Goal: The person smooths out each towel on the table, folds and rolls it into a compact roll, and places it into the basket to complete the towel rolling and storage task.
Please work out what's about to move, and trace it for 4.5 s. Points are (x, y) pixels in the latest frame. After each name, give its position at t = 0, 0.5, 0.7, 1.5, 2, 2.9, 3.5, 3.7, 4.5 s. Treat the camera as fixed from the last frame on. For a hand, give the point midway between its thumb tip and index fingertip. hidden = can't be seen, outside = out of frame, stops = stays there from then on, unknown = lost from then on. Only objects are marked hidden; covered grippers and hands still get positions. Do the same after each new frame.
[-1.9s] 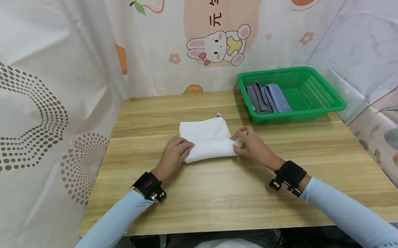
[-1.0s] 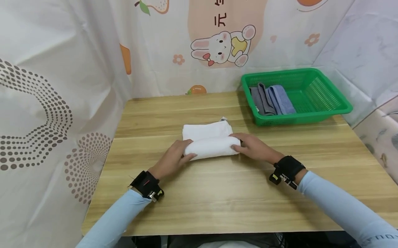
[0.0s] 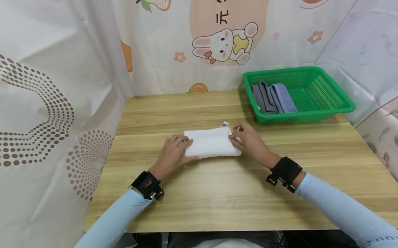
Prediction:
left hand: (198, 149) (196, 148) (195, 147) (202, 147) (208, 153) (206, 143) (206, 140) (205, 140) unknown
right hand: (235, 139) (234, 144) (233, 143) (231, 147) (221, 150) (220, 140) stops

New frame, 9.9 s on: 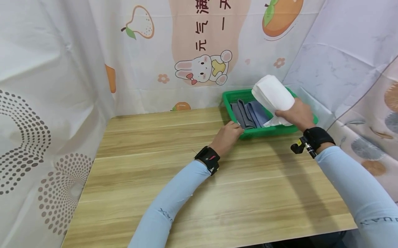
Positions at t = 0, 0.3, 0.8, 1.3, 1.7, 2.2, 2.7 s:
right hand: (288, 107) (291, 108) (294, 108) (293, 109) (293, 110) (294, 112) unknown

